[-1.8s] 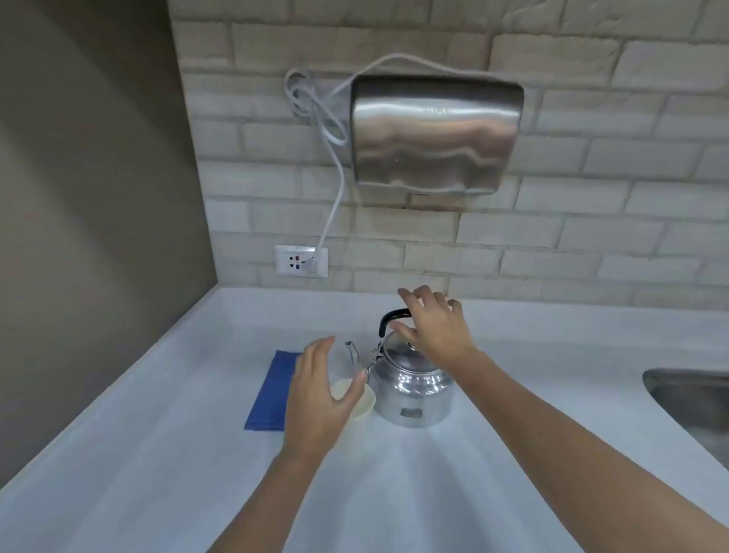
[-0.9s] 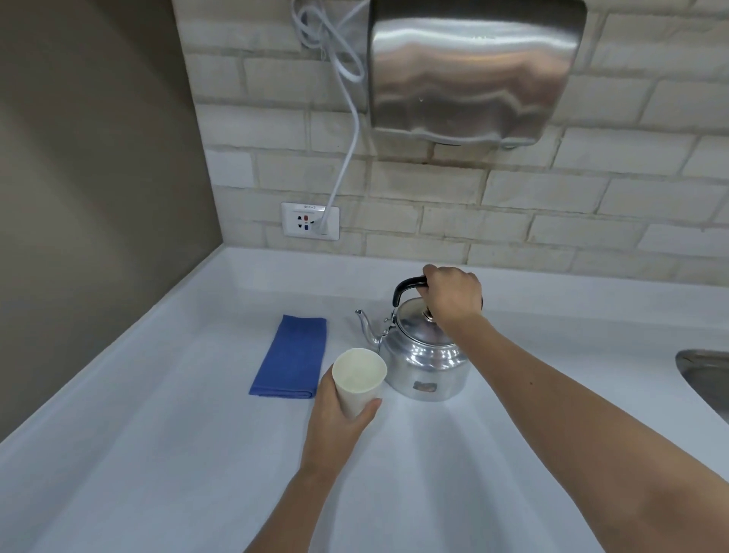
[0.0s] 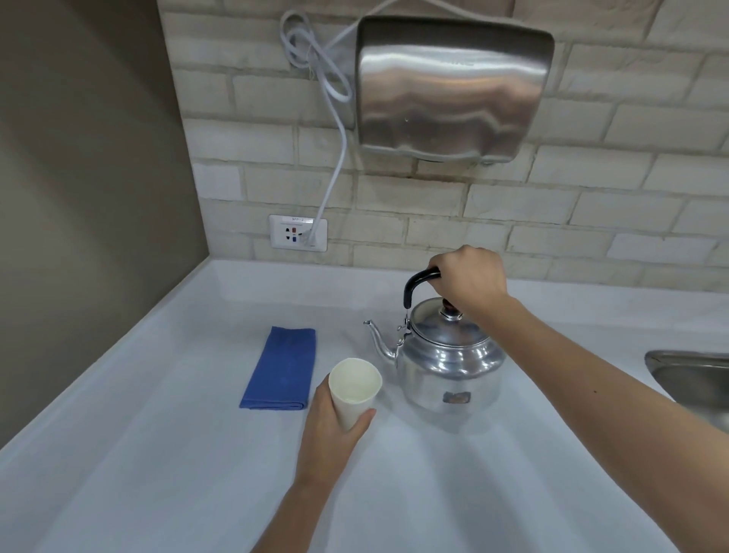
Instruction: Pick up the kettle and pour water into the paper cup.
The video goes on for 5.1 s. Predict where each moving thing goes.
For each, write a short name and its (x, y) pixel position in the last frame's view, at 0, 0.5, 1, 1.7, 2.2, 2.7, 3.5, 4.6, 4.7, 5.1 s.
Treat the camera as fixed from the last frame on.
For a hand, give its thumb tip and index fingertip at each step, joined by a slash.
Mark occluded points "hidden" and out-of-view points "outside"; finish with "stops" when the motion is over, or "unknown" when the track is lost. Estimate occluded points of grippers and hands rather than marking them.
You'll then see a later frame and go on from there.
silver kettle with black handle: (449, 360) (457, 372) (464, 382) (463, 381) (462, 380) (462, 380) (465, 381) stops
right hand: (438, 266)/(439, 271) (416, 270)/(433, 275) (424, 279)/(432, 289) (418, 280)/(428, 289) (412, 281)/(421, 289) (410, 280)/(422, 287) (408, 278)/(419, 286) stops

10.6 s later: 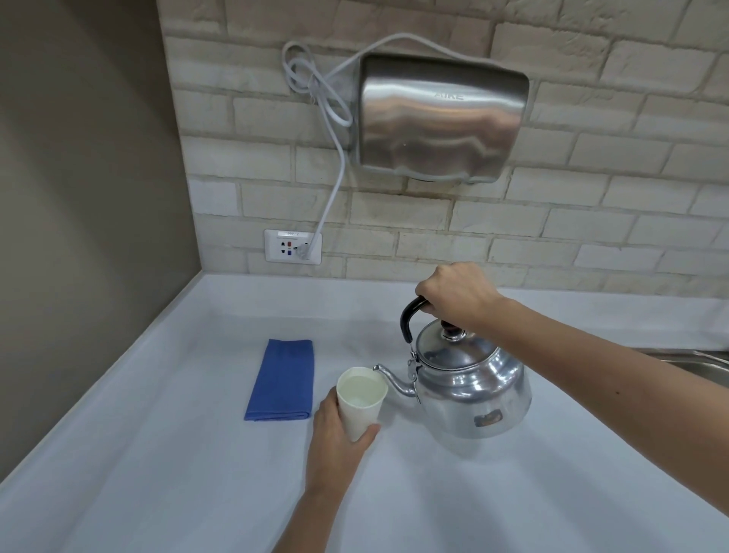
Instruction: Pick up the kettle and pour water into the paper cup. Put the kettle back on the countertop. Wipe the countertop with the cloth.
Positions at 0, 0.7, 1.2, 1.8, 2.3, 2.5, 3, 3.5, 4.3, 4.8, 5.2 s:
silver kettle with black handle: (468, 381) (446, 366) (416, 356) (403, 362) (399, 361) (398, 361) (397, 360) (400, 355) stops
left hand: (379, 424)/(341, 384) (374, 448)/(322, 402) (365, 447)/(323, 405) (360, 445)/(323, 408) (360, 445)/(324, 408) (360, 445)/(324, 407) (356, 445)/(325, 410) (343, 452)/(323, 419) (294, 378)/(292, 358) (313, 382)/(308, 356) (307, 387)/(312, 360)
right hand: (420, 291)/(433, 291) (437, 281)/(445, 285) (420, 285)/(426, 292) (401, 292)/(405, 297) (395, 293)/(400, 298) (395, 293)/(400, 297) (414, 306)/(405, 286) (405, 415)/(410, 376) (374, 495)/(389, 453) (373, 483)/(382, 442) (377, 480)/(383, 442)

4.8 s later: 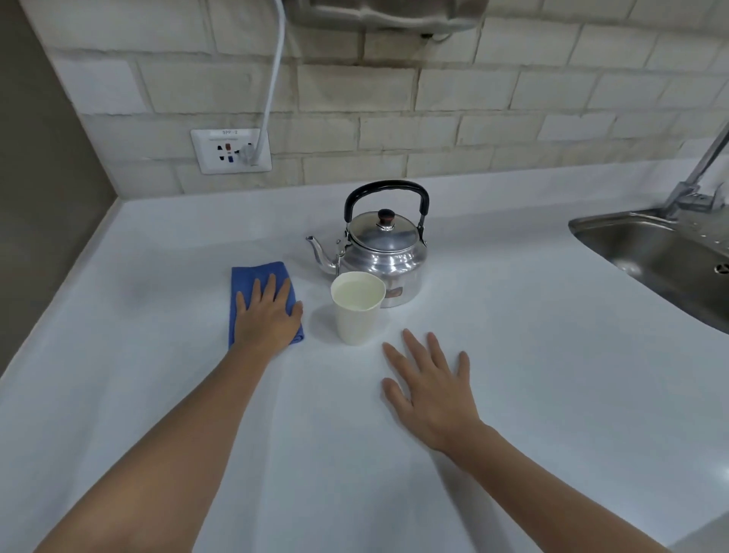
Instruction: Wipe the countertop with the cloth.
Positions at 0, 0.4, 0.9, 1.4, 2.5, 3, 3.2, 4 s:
folded blue cloth: (264, 303) (266, 310) (276, 306) (253, 341) (224, 410) (350, 426) (330, 445) (287, 430)
left hand: (296, 301)/(283, 276) (292, 307)/(290, 279) (298, 304)/(301, 279) (281, 330)/(264, 304) (258, 397)/(236, 362) (387, 416)/(359, 376) (366, 433)/(342, 389) (322, 413)/(291, 380)
right hand: (387, 379)/(386, 342) (390, 376)/(387, 341) (389, 376)/(385, 340) (389, 376)/(386, 340) (405, 370)/(390, 341) (411, 370)/(394, 341) (412, 371)/(394, 342) (419, 375)/(399, 348)

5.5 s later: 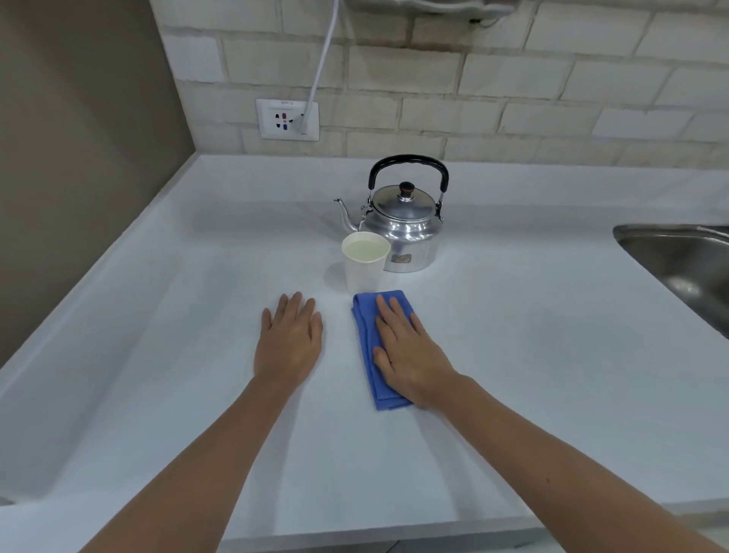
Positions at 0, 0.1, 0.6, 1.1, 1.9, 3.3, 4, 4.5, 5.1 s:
folded blue cloth: (388, 347) (388, 349) (438, 306) (450, 327) (448, 349) (327, 336) (251, 312) (262, 324) (284, 263)
left hand: (313, 316)/(309, 298) (313, 316)/(309, 296) (311, 318)/(310, 296) (311, 319)/(310, 297) (307, 318)/(306, 299) (346, 316)/(325, 292) (273, 297)/(256, 274) (291, 314)/(281, 285) (309, 251)/(300, 233)
right hand: (373, 343)/(375, 309) (357, 353)/(359, 313) (417, 306)/(424, 277) (436, 333)/(428, 298) (428, 352)/(428, 313) (392, 327)/(392, 312) (384, 321)/(389, 295) (383, 319)/(388, 296) (383, 313)/(386, 294)

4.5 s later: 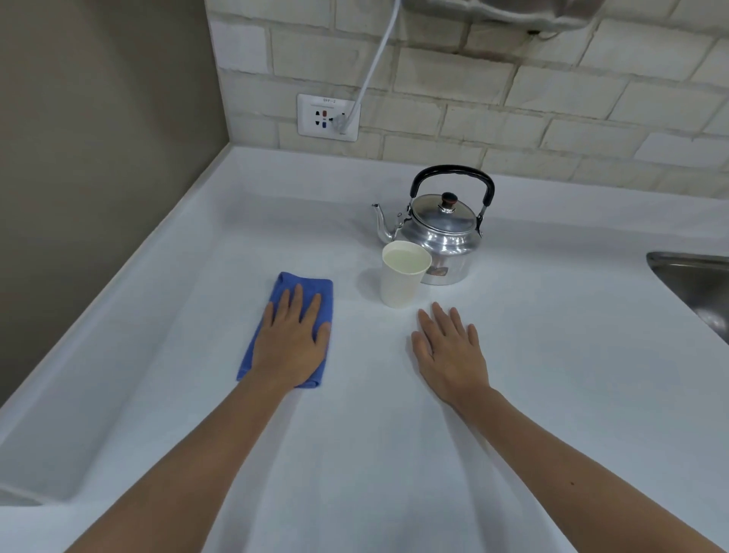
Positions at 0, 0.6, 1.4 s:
folded blue cloth: (292, 328) (314, 264) (335, 267)
left hand: (322, 320)/(313, 289) (340, 255)/(331, 235) (350, 262)/(341, 265)

